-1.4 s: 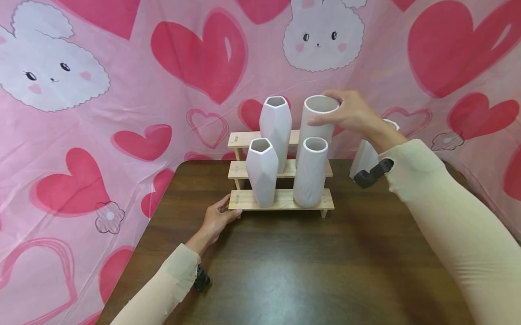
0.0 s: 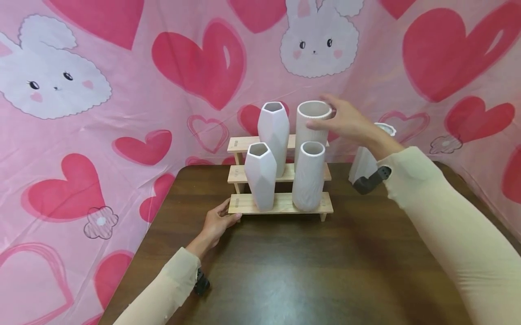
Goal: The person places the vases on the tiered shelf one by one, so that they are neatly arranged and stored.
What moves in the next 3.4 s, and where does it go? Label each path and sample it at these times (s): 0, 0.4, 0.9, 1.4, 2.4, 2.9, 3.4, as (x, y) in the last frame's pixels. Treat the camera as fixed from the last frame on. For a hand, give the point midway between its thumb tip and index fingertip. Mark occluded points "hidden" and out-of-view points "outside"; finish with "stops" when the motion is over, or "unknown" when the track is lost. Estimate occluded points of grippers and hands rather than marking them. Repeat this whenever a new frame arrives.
right hand: (313, 108) (347, 107) (379, 114) (387, 121) (378, 137) stops

